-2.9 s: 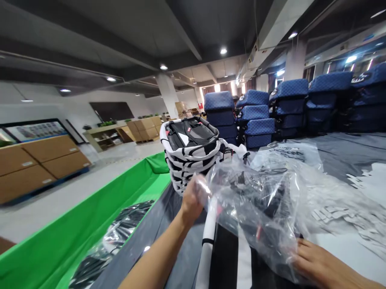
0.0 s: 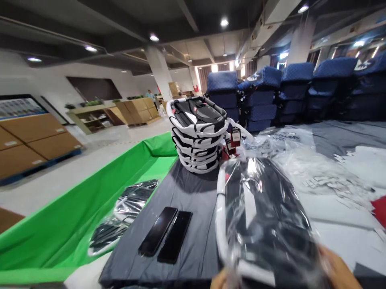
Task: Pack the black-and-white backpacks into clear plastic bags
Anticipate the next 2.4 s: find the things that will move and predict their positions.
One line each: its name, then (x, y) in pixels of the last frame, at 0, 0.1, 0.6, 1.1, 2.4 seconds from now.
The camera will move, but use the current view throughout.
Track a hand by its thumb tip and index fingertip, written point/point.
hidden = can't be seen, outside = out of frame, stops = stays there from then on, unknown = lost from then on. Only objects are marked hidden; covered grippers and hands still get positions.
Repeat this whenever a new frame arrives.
black-and-white backpack: (265, 221) (260, 203) (256, 193) stops
clear plastic bag: (267, 225) (262, 208) (259, 206) stops
left hand: (227, 223)/(224, 222) (223, 237)/(215, 239) (303, 274)/(289, 257) (305, 265)/(295, 261) outside

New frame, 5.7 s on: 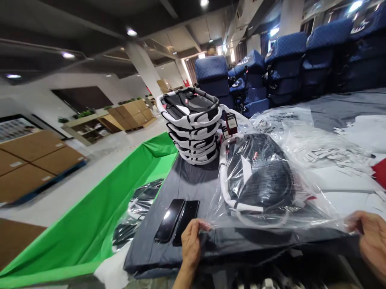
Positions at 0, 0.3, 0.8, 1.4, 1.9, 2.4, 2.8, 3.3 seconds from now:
clear plastic bag: (262, 185) (261, 182) (262, 179) (263, 177) (258, 177) (258, 179) (258, 177) (258, 174)
left hand: (199, 217)/(206, 225) (219, 206)/(214, 200) (257, 218)/(249, 215) (251, 205)/(248, 212) (252, 205)/(244, 212) (250, 204)/(244, 212) (253, 204)/(248, 212) (252, 205)/(251, 211)
right hand: (357, 213)/(348, 217) (337, 201)/(335, 201) (339, 199)/(336, 200) (326, 196)/(328, 202) outside outside unknown

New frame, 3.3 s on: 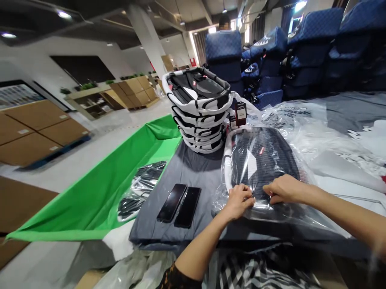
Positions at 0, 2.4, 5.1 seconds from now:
black-and-white backpack: (261, 165) (264, 169) (156, 161)
clear plastic bag: (264, 173) (267, 174) (156, 161)
left hand: (253, 201)/(251, 206) (235, 197)/(232, 199) (179, 107)/(182, 116)
right hand: (273, 199)/(276, 194) (284, 192)/(285, 198) unknown

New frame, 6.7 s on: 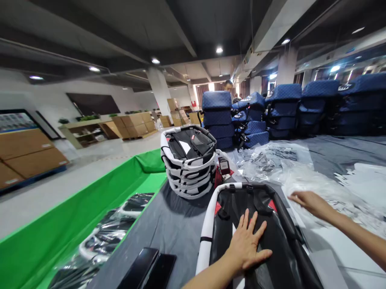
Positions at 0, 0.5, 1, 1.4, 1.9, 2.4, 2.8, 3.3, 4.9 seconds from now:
clear plastic bag: (271, 165) (264, 161) (258, 170) (246, 211) (237, 221) (239, 230) (247, 227) (258, 198) hidden
left hand: (275, 255)/(267, 222) (260, 243)/(264, 222) (269, 238)/(262, 219) (260, 234)/(256, 239) (230, 233)/(227, 252) (249, 282)/(246, 249) (182, 245)/(190, 234) (204, 198)/(206, 204) unknown
right hand: (286, 198)/(292, 206) (260, 174)/(259, 175) (265, 192)/(261, 193) (267, 242)/(273, 243) (245, 230)/(252, 226) (253, 197)/(254, 202) (301, 241)/(294, 240) (304, 185)/(311, 192) unknown

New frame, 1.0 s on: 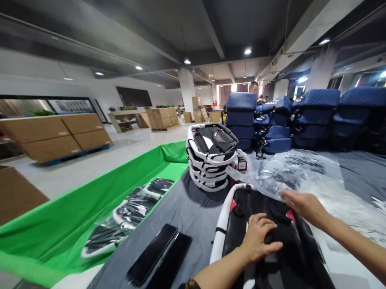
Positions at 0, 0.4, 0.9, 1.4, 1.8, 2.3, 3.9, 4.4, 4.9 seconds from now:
black-and-white backpack: (265, 241) (265, 241) (265, 241) (265, 241) (265, 241) (265, 241) hidden (273, 287) (272, 228)
clear plastic bag: (280, 177) (264, 214) (256, 221) (259, 229) (265, 230) (279, 205) hidden (274, 284) (276, 246)
left hand: (286, 248)/(279, 227) (278, 241)/(271, 245) (248, 231)/(241, 248) (267, 281)/(268, 248) (201, 231)/(208, 223) (224, 193)/(225, 199) unknown
right hand: (286, 200)/(281, 201) (282, 252)/(290, 254) (263, 232)/(270, 231) (275, 201)/(274, 208) (323, 261)/(314, 258) (334, 203)/(342, 212) unknown

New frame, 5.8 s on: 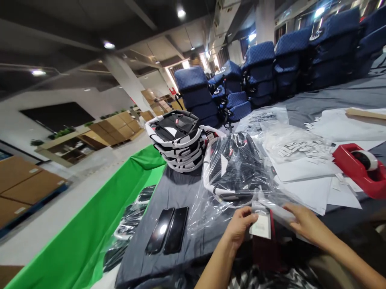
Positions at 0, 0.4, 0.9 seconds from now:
left hand: (264, 216)/(260, 216) (271, 216)/(267, 213) (278, 222)/(276, 231)
right hand: (287, 218)/(279, 210) (287, 234)/(276, 236) (301, 226)/(289, 236)

